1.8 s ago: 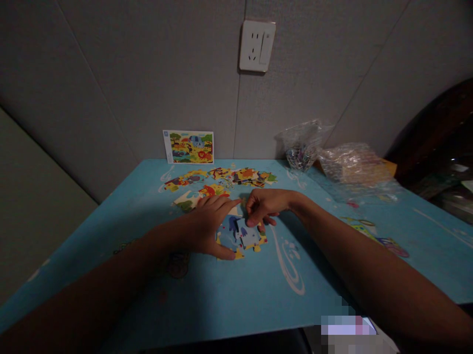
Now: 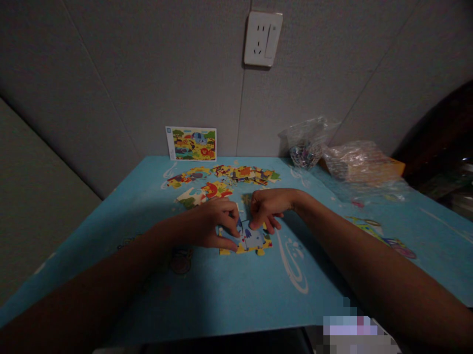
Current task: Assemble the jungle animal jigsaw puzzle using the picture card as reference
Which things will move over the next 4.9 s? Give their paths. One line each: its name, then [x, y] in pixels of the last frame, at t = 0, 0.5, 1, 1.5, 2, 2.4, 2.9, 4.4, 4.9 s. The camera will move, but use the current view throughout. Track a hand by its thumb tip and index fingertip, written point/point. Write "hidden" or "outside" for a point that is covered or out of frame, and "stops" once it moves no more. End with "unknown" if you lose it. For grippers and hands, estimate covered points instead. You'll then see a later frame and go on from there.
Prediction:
puzzle piece with blue sky and green treetop: hidden hidden hidden hidden hidden hidden hidden [201, 174] [214, 186]
cream puzzle piece with green foliage: [188, 200] [188, 200] [188, 200] [188, 200] [198, 200] [207, 201] [217, 201] [229, 170] [220, 183]
right hand: [250, 233]/[264, 229] [250, 236]/[268, 230] [248, 236]/[269, 226] [249, 238]/[266, 225] [241, 199]/[257, 204] [240, 198]/[255, 203] [221, 209]/[215, 182] [235, 183]/[237, 163] [227, 195]/[223, 171]

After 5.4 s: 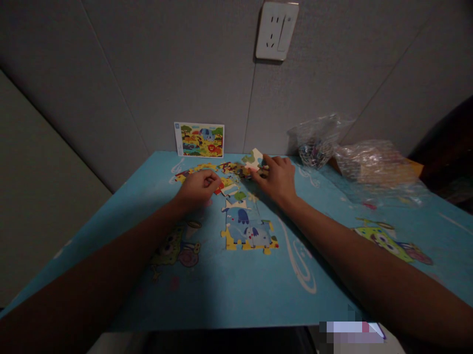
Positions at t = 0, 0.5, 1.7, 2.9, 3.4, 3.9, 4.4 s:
assembled elephant puzzle section: [248, 229] [248, 229] [248, 229] [234, 213] stops
left hand: [221, 182]/[219, 187] [225, 194]/[222, 183] [230, 182]/[229, 174] [225, 231]/[232, 188] [223, 230]/[233, 202] stops
right hand: [252, 170]/[260, 158] [245, 194]/[231, 184] [235, 199]/[229, 174] [244, 209]/[240, 198] [246, 208]/[241, 201] stops

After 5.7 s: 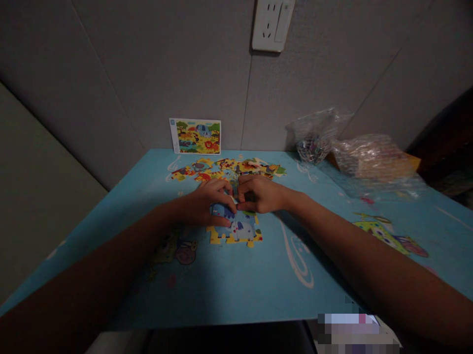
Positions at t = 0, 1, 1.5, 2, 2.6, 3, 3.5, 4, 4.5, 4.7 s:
orange and blue puzzle piece: [180, 174] [182, 173] [183, 172] [203, 177] hidden hidden hidden hidden hidden hidden
bunch of red and yellow puzzle pieces: [210, 177] [210, 177] [210, 177] [215, 178] [218, 180] [220, 176] [226, 178] [233, 175] stops
purple and yellow puzzle piece: [202, 165] [202, 165] [202, 165] [202, 165] [202, 165] [202, 165] [202, 165] [201, 165] [200, 165] [213, 170]
left hand: [229, 226]/[235, 217] [194, 175]/[184, 163] [187, 171]/[182, 159] [217, 184]/[210, 173] [223, 189]/[219, 171] [223, 186]/[226, 162] [223, 183]/[226, 175] unknown
right hand: [240, 208]/[245, 206] [238, 201]/[244, 203] [238, 192]/[240, 194] [236, 190]/[237, 192] [234, 190]/[235, 193] [227, 189]/[228, 179] [231, 183]/[237, 186] [239, 177]/[246, 183] [238, 178]/[246, 184] [237, 178]/[240, 177]

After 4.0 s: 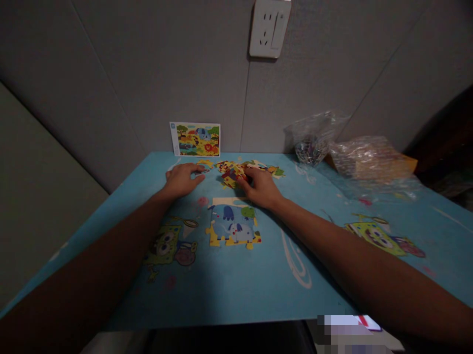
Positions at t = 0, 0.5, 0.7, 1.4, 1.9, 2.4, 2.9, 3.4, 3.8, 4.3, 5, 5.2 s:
purple and yellow puzzle piece: [201, 167] [200, 168] [212, 172] [216, 180] hidden hidden hidden hidden hidden hidden hidden hidden
right hand: [239, 179]/[245, 185] [237, 180]/[245, 186] [237, 180]/[239, 179] [239, 177]/[242, 181] [235, 177]/[235, 181] [234, 182]/[228, 166] [238, 177]/[234, 176] [237, 177]/[236, 177] [235, 178]/[234, 179] [234, 181]/[232, 180] [237, 182]/[237, 181] [240, 179]/[242, 176]

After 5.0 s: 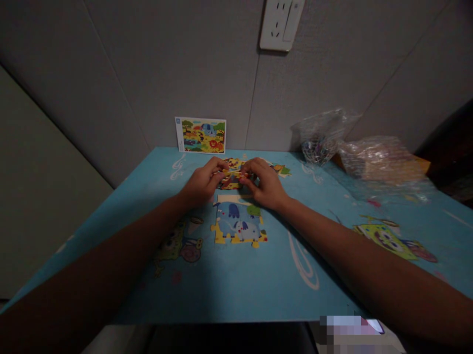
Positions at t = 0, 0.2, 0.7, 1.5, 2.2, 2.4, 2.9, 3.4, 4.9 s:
bunch of red and yellow puzzle pieces: [233, 176] [232, 175] [232, 176] [231, 176] [233, 176] [233, 177] [231, 176] [230, 174] [216, 178]
left hand: [224, 175]/[227, 171] [221, 173]/[222, 170] [229, 180]/[227, 170] [229, 178]/[232, 171] [225, 175]/[236, 169] [228, 177]/[239, 171] [229, 180]/[235, 173] [227, 181]/[233, 166] [218, 181]/[222, 176]
right hand: [242, 179]/[243, 178] [245, 177]/[247, 174] [241, 177]/[245, 175] [243, 175]/[234, 171] [243, 173]/[244, 176] [241, 175]/[241, 173] [244, 174]/[240, 172] [242, 180]/[237, 166] [231, 166]/[230, 155]

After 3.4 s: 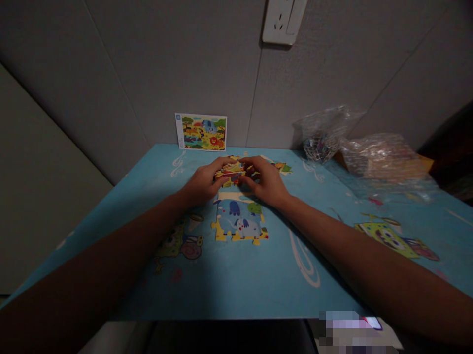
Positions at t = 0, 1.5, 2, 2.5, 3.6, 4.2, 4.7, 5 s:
bunch of red and yellow puzzle pieces: [231, 171] [216, 176] [215, 175] [231, 167] [238, 182] stops
left hand: [227, 178]/[234, 163] [219, 178]/[223, 173] [219, 178]/[223, 173] [227, 173]/[226, 166] [226, 183]/[230, 181] [232, 191]/[229, 190] [232, 185]/[224, 188] [232, 187]/[223, 190]
right hand: [243, 178]/[238, 163] [232, 164]/[231, 152] [229, 165]/[231, 153] unknown

